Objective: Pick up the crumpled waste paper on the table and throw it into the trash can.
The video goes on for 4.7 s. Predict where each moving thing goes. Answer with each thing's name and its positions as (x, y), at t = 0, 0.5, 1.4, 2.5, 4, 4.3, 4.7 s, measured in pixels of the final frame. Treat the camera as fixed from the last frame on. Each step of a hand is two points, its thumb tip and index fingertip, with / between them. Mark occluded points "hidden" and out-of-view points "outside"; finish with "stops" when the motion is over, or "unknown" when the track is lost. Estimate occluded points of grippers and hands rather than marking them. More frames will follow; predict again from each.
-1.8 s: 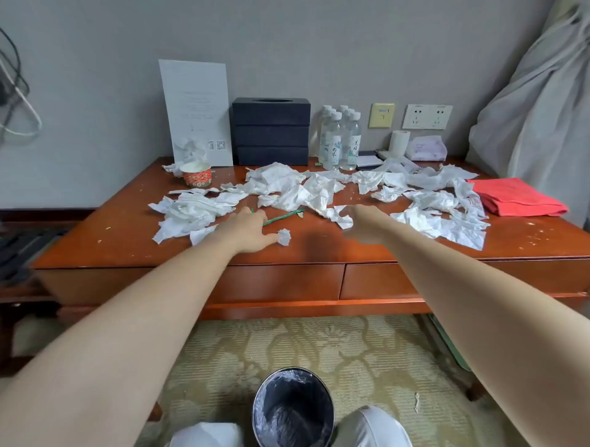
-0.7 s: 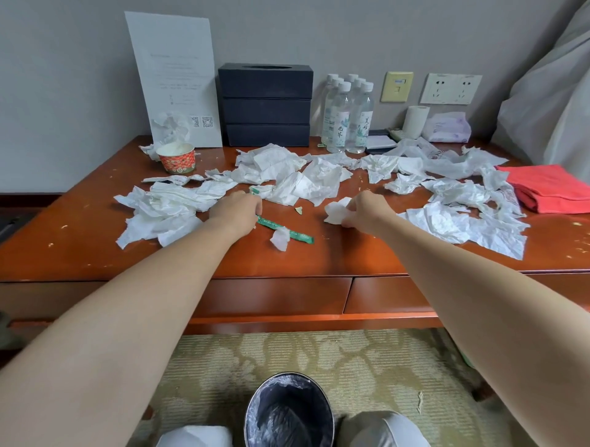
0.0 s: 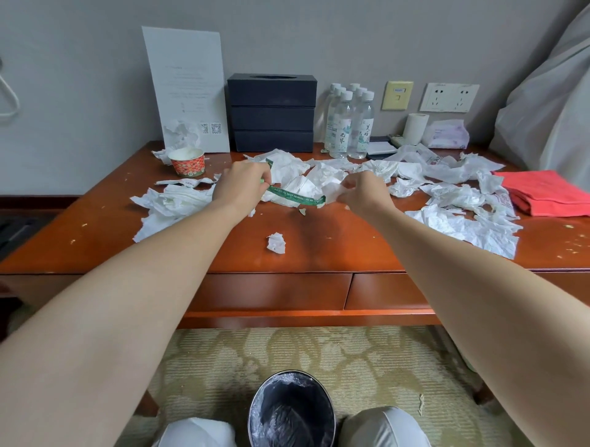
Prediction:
green wrapper: (293, 196) (295, 230) (290, 377) (282, 414) (281, 423) stops
small white tissue piece: (333, 192) (337, 219) (308, 370) (290, 435) stops
large crumpled white tissue: (171, 206) (171, 206) hidden hidden (181, 210) (182, 213) (194, 215)
small crumpled tissue scrap: (276, 243) (276, 243) (276, 243) hidden (246, 232) hidden hidden
left hand: (265, 181)/(268, 180) (267, 224)/(273, 225) (275, 387)/(282, 385) (280, 416)/(278, 389) (147, 227)/(154, 205) (154, 230)/(167, 205) (164, 231)/(167, 224)
right hand: (341, 198)/(340, 194) (351, 234)/(347, 225) (320, 393)/(313, 384) (298, 407)/(297, 396) (243, 232)/(239, 232) (193, 230)/(199, 217) (223, 228)/(218, 221)

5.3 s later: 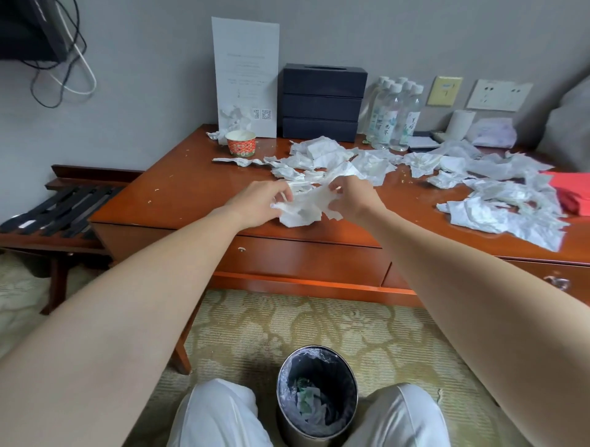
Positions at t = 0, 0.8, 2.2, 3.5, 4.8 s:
large crumpled white tissue: (307, 201) (287, 203) (318, 167) (320, 315) (308, 403)
left hand: (276, 211)/(290, 201) (257, 206)/(253, 204) (283, 164)/(286, 165) (303, 348)/(306, 351) (306, 383)/(303, 371)
right hand: (336, 206)/(331, 189) (333, 202)/(330, 190) (384, 191)/(382, 188) (362, 363)/(360, 357) (328, 384)/(321, 372)

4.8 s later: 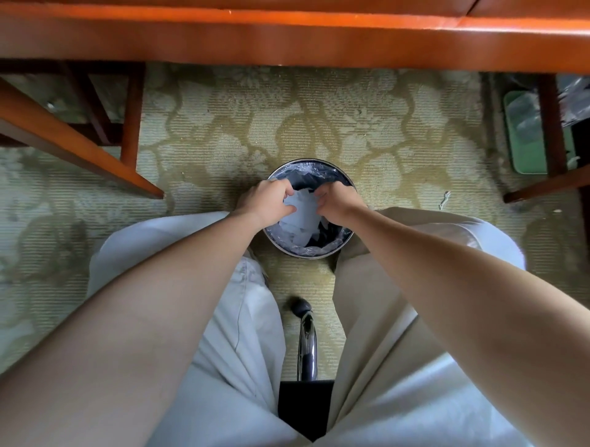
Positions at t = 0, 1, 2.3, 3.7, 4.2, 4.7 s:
left hand: (295, 209)/(292, 194) (249, 116)/(238, 59) outside outside outside unknown
right hand: (324, 206)/(315, 192) (378, 98)/(348, 66) outside outside outside outside

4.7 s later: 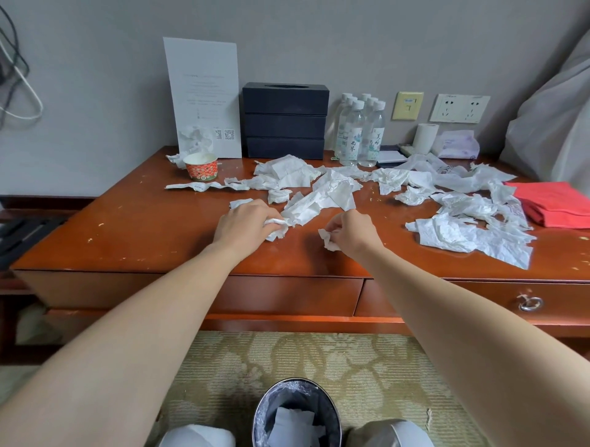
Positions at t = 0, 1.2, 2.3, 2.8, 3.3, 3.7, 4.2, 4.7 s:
creased white tissue: (277, 226) (236, 214) (288, 274) (304, 363) (289, 405) (289, 436) (293, 426) (293, 426)
torn white tissue scrap: (328, 239) (274, 231) (335, 330) (340, 427) (310, 422) (304, 424) hidden hidden
left hand: (282, 220)/(281, 214) (224, 225)/(228, 214) (281, 311)/(285, 311) (299, 409)/(301, 407) (285, 417)/(286, 412) (289, 432)/(286, 412) (288, 421)/(284, 394) (283, 418)/(283, 376)
right hand: (338, 233)/(328, 230) (282, 224)/(275, 225) (335, 308)/(330, 304) (348, 404)/(336, 400) (315, 411)/(310, 410) (306, 414)/(302, 407) (308, 409)/(298, 405) (314, 408)/(302, 397)

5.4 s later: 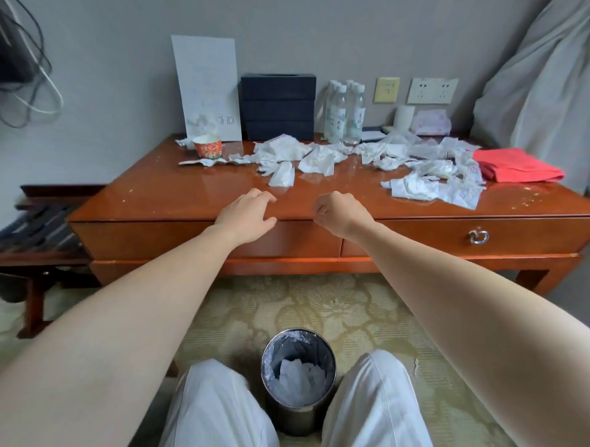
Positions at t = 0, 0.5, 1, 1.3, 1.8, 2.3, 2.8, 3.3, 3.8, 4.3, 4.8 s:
crumpled white tissue wad: (245, 159) (245, 159) (267, 169) (269, 180) (271, 196) (269, 196) (279, 207) (286, 241) (293, 322) (291, 360) (290, 377)
folded white tissue piece: (282, 175) (282, 175) (286, 183) (299, 193) (304, 207) (299, 203) (300, 210) (316, 246) (313, 336) (309, 368) (304, 379)
left hand: (276, 216)/(275, 197) (258, 167)/(257, 154) (267, 173)/(269, 167) (267, 183)/(268, 182) (271, 199)/(271, 187) (276, 201)/(269, 189) (272, 208)/(274, 204) (281, 242)/(284, 233) (287, 330)/(291, 329) (291, 368)/(284, 358) (283, 360)/(279, 338)
right hand: (321, 216)/(310, 214) (289, 178)/(288, 169) (287, 183)/(289, 175) (303, 188)/(301, 188) (310, 200)/(307, 198) (306, 196)/(301, 194) (310, 202)/(303, 204) (326, 239)/(319, 240) (320, 331)/(314, 327) (311, 350)/(306, 345) (307, 345)/(301, 340)

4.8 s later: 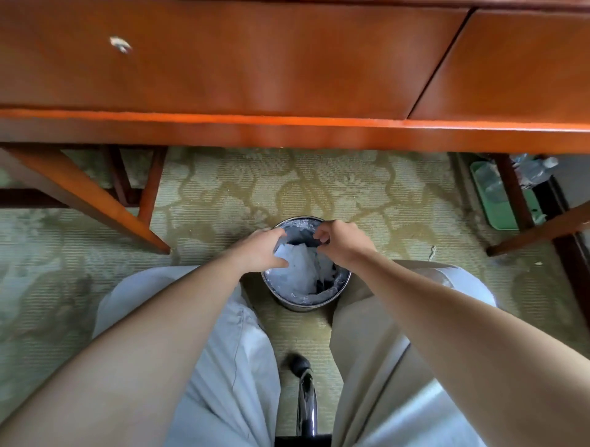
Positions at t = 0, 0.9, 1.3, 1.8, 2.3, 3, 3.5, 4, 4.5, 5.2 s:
left hand: (289, 263)/(283, 233) outside outside outside outside outside outside outside outside outside
right hand: (323, 247)/(314, 239) outside outside outside outside outside outside outside outside outside

